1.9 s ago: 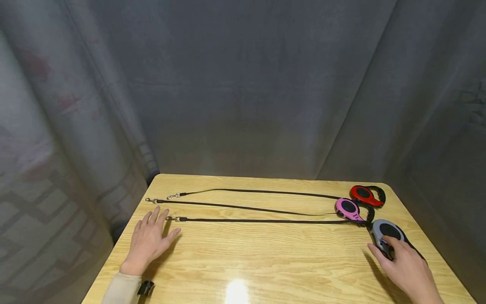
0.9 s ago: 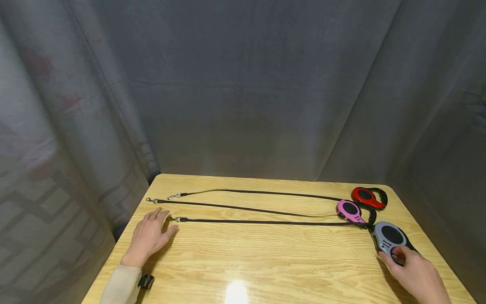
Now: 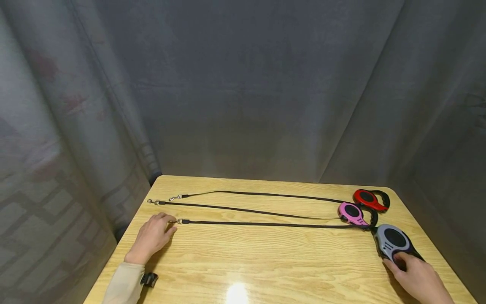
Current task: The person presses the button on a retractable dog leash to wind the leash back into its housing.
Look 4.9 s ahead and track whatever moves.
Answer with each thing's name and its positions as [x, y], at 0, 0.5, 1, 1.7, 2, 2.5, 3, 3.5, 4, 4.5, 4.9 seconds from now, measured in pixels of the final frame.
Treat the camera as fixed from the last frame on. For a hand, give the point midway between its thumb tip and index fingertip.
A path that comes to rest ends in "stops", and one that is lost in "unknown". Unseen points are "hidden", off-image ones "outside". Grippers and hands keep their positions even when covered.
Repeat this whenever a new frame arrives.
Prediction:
left hand: [176, 228] [177, 231] [175, 232] [172, 234] [171, 234] [168, 231] [170, 230] [166, 232] [165, 226] [170, 223] [172, 221]
right hand: [399, 269] [398, 269] [395, 267] [397, 263] [396, 264] [400, 259] [400, 258] [406, 260] stops

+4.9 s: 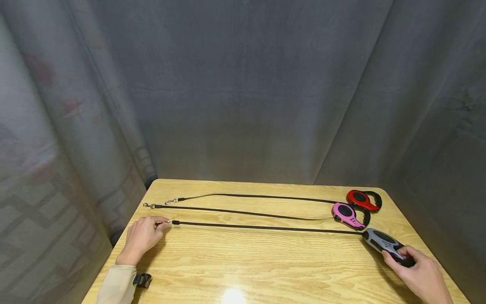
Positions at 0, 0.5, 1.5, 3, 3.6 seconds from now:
gray retractable dog leash: [385, 244] [389, 245] [388, 242] [383, 232] [381, 229]
left hand: [168, 224] [167, 222] [163, 218] [157, 215] [157, 215]
right hand: [397, 259] [404, 256] [405, 245] [400, 225] [399, 221]

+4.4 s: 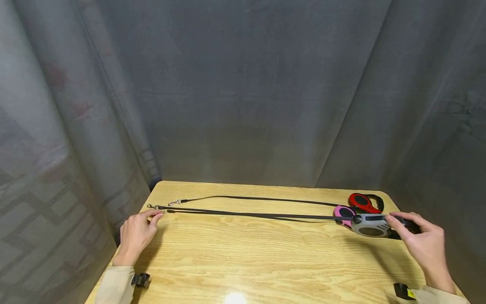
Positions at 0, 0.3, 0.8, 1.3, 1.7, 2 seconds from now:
gray retractable dog leash: [377, 225] [377, 225] [374, 225] [371, 224] [368, 224] [365, 225]
right hand: [397, 218] [395, 217] [392, 216] [388, 216] [383, 215] [380, 215]

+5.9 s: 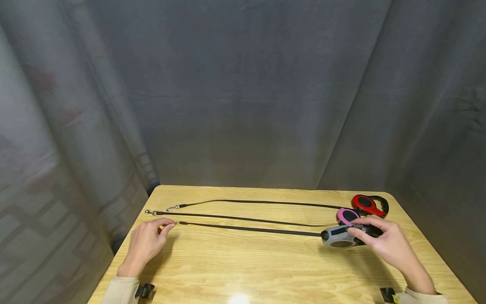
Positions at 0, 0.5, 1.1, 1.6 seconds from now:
right hand: [355, 229] [352, 230] [350, 229] [345, 230]

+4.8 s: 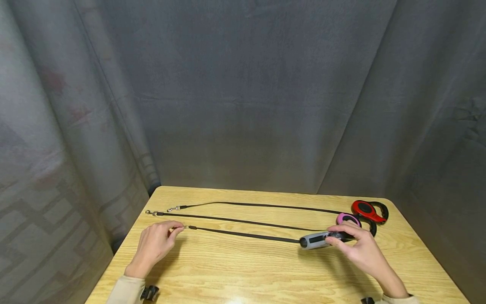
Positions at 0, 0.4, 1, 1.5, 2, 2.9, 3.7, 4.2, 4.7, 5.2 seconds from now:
gray retractable dog leash: [323, 240] [320, 240] [318, 241] [316, 241] [315, 242] [311, 243] [307, 245] stops
left hand: [184, 230] [184, 231] [187, 231] [190, 233] [194, 234] [199, 238] [204, 240] [208, 242] stops
right hand: [331, 239] [329, 241] [325, 242] [324, 243] [322, 243] [319, 244] [314, 246] stops

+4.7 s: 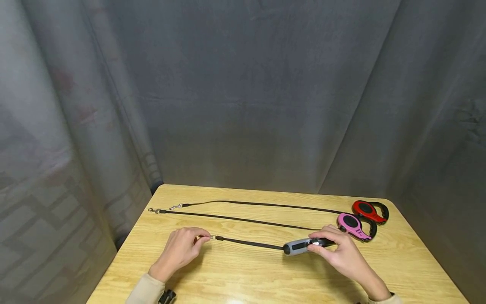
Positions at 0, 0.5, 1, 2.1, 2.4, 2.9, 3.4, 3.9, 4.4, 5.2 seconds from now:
gray retractable dog leash: [305, 245] [305, 246] [304, 243] [296, 241] [294, 241] [294, 242] [291, 241] [289, 241] [287, 241] [283, 243]
left hand: [212, 241] [212, 240] [215, 240] [218, 240] [219, 241] [222, 242] [225, 242] [226, 242] [226, 244] [230, 246]
right hand: [312, 246] [313, 246] [311, 244] [303, 241] [301, 242] [301, 243] [298, 241] [295, 242] [293, 242] [289, 243]

